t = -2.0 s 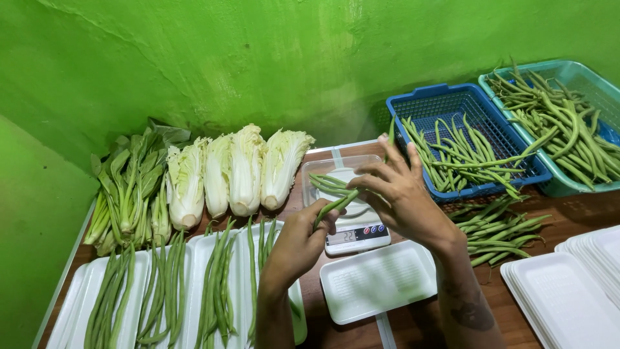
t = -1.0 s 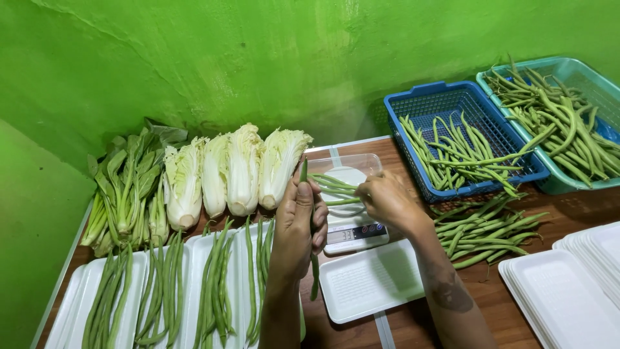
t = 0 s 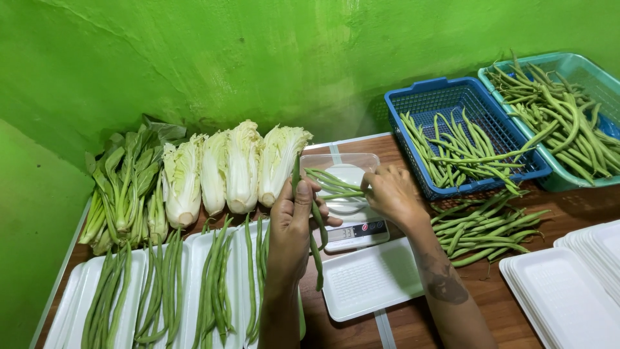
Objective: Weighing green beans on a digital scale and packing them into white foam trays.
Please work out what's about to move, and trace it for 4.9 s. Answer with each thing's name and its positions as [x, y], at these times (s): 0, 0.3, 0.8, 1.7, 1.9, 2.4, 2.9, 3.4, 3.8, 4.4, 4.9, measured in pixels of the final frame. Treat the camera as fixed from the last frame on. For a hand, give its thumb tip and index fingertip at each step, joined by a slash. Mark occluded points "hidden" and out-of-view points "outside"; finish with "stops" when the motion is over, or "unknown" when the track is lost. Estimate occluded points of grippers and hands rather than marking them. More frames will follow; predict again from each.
green bean: [358, 194] [362, 195] [361, 187] [375, 183] [375, 183] hidden hidden hidden hidden hidden hidden
curved green bean: [319, 217] [321, 222] [326, 227] [353, 208] [345, 208] [353, 224] [384, 197] [375, 188] [362, 180] hidden hidden
long green bean: [309, 225] [308, 226] [310, 226] [310, 210] [313, 207] [327, 207] [348, 222] [324, 204] [315, 198] [345, 203] [341, 222]
left hand: [301, 183]/[320, 191] [297, 183]/[316, 193] [304, 184]/[322, 194] [324, 190]/[337, 185] [334, 186]/[346, 181] [356, 203]/[359, 197] [367, 226]/[369, 234] [341, 206]/[351, 199] [331, 191]/[327, 179] [339, 196]/[351, 197] [355, 205]/[363, 200]
right hand: [369, 196]/[366, 192] [381, 194]/[379, 184] [376, 187]/[375, 183] [351, 211]/[344, 201] [346, 214]/[343, 205] [350, 196]/[345, 193] [390, 166]/[384, 164] [410, 167]/[388, 167] [398, 168]/[392, 162] [358, 191]/[347, 185] [358, 182]/[357, 181]

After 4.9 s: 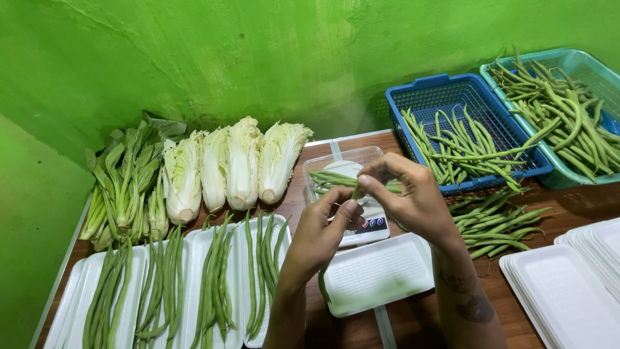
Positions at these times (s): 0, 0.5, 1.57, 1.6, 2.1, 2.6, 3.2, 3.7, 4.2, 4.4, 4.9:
long green bean: [341, 218] [377, 192] [362, 183] [362, 183] [362, 183] [362, 183] hidden hidden hidden hidden hidden
long green bean: [481, 156] [481, 156] [481, 156] [481, 156] [490, 164] [434, 176] [345, 194] [348, 194] [353, 191] stops
left hand: [355, 201]/[363, 196] [346, 215]/[354, 216] [309, 187]/[300, 164] [309, 187]/[301, 164] [317, 191]/[313, 169] [343, 199]/[337, 171] [301, 189]/[299, 177] [307, 187]/[307, 184] [298, 187]/[286, 164] [298, 189]/[289, 167] [299, 189]/[293, 169]
right hand: [357, 178]/[357, 177] [428, 141]/[449, 109] [420, 151]/[417, 140] [423, 151]/[419, 140] [450, 169]/[452, 164] [425, 167]/[412, 164] [408, 204]/[388, 200] [400, 202]/[389, 193] [405, 169]/[404, 149] [424, 165]/[420, 152] [421, 167]/[418, 157]

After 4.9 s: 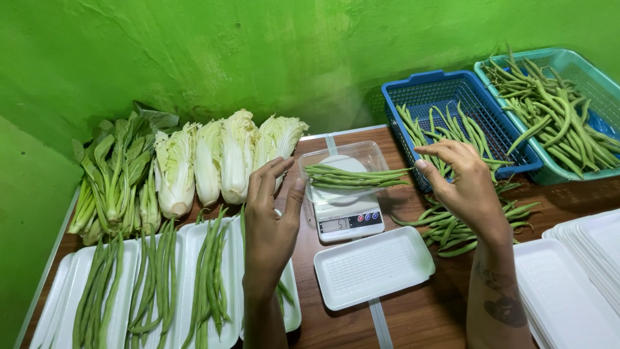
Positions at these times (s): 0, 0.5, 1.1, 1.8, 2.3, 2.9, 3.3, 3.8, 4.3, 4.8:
short green bean: hidden hidden hidden [429, 145] [451, 99] [346, 168] [346, 168] [346, 168] hidden hidden
bunch of green beans: hidden hidden hidden hidden hidden [358, 177] [358, 177] [358, 177] [346, 174] [345, 172]
left hand: [299, 180]/[293, 160] [303, 183]/[298, 161] [307, 184]/[302, 161] [315, 190]/[311, 168] [317, 190]/[314, 168] [317, 191]/[315, 171] [320, 191]/[317, 173] [332, 190]/[329, 172] [340, 198]/[329, 176] [337, 196]/[331, 180]
right hand: [419, 160]/[416, 151] [429, 161]/[428, 147] [422, 155]/[431, 154] [420, 148]/[421, 153] [465, 91]/[456, 92] [435, 138]/[428, 130] [440, 141]/[431, 137] [387, 156]/[381, 150] [345, 180]/[345, 171] [343, 184]/[346, 174]

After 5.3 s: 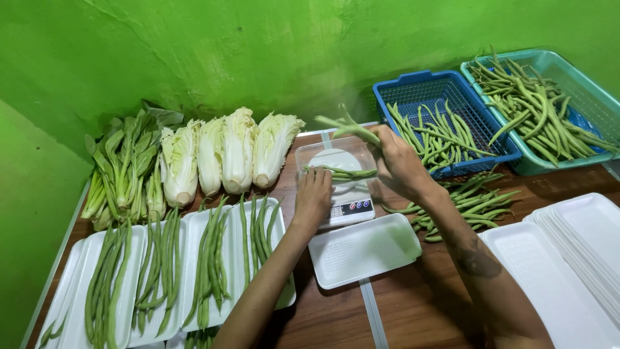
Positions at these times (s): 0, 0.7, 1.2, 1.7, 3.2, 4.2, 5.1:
bunch of green beans: [360, 132] [359, 244] [361, 245] [359, 243] [358, 244] [364, 248] [364, 248]
bunch of green beans: [347, 174] [347, 174] [347, 174] [347, 174] [347, 174] [338, 175] [357, 153]
left hand: [333, 189]/[327, 172] [334, 220]/[336, 211] [345, 252]/[343, 234] [334, 240]/[340, 230] [338, 242]/[342, 232] [323, 192]/[317, 189] [312, 193]/[309, 177]
right hand: [372, 148]/[367, 143] [368, 254]/[355, 222] [364, 252]/[356, 236] [363, 252]/[358, 236] [367, 239]/[363, 227] [340, 180]/[335, 173] [378, 169]/[367, 152]

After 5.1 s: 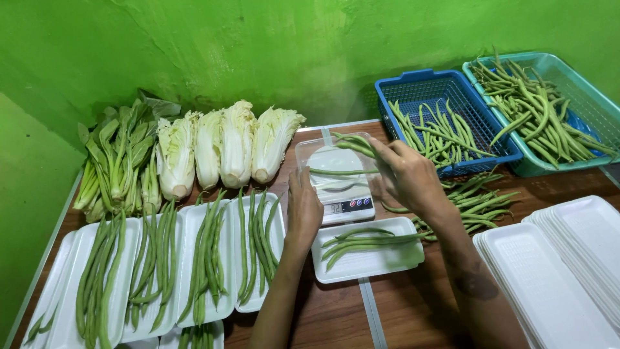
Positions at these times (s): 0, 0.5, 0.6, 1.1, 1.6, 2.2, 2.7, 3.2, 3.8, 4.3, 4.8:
bunch of green beans: [362, 146] [359, 239] [362, 237] [362, 240] [361, 241] [362, 242] [361, 243] [361, 239] [367, 242] stops
left hand: [312, 188]/[310, 172] [344, 246]/[352, 231] [346, 249]/[355, 236] [342, 247]/[350, 232] [359, 259]/[352, 240] [352, 250]/[348, 236] [336, 241]/[342, 234] [353, 230]/[352, 228] [344, 251]/[348, 238] [340, 248]/[346, 235] [341, 249]/[346, 231]
right hand: [381, 164]/[370, 147] [365, 254]/[362, 249] [367, 251]/[367, 248] [378, 249]/[376, 244] [382, 262]/[371, 247] [387, 262]/[372, 248] [381, 248]/[373, 243] [375, 242]/[372, 244] [378, 233]/[376, 233] [393, 244]/[392, 243] [397, 245]/[393, 243]

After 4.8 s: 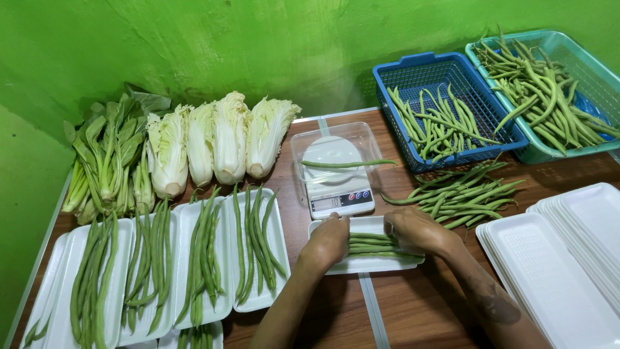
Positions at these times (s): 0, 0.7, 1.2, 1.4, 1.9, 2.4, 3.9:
long green bean: [347, 164] [347, 164] [347, 164] [347, 164] [347, 164] [347, 167] [363, 231]
left hand: [338, 242]/[344, 224] [345, 242]/[341, 223] [339, 240]/[342, 222] [337, 237]/[340, 221] [321, 212]/[327, 200] [317, 216]/[323, 185] [337, 241]/[348, 235]
right hand: [395, 236]/[392, 234] [382, 234]/[384, 228] [376, 246]/[378, 236] [376, 245]/[378, 235] [359, 168]/[355, 158] [368, 173]/[369, 169] [383, 241]/[384, 242]

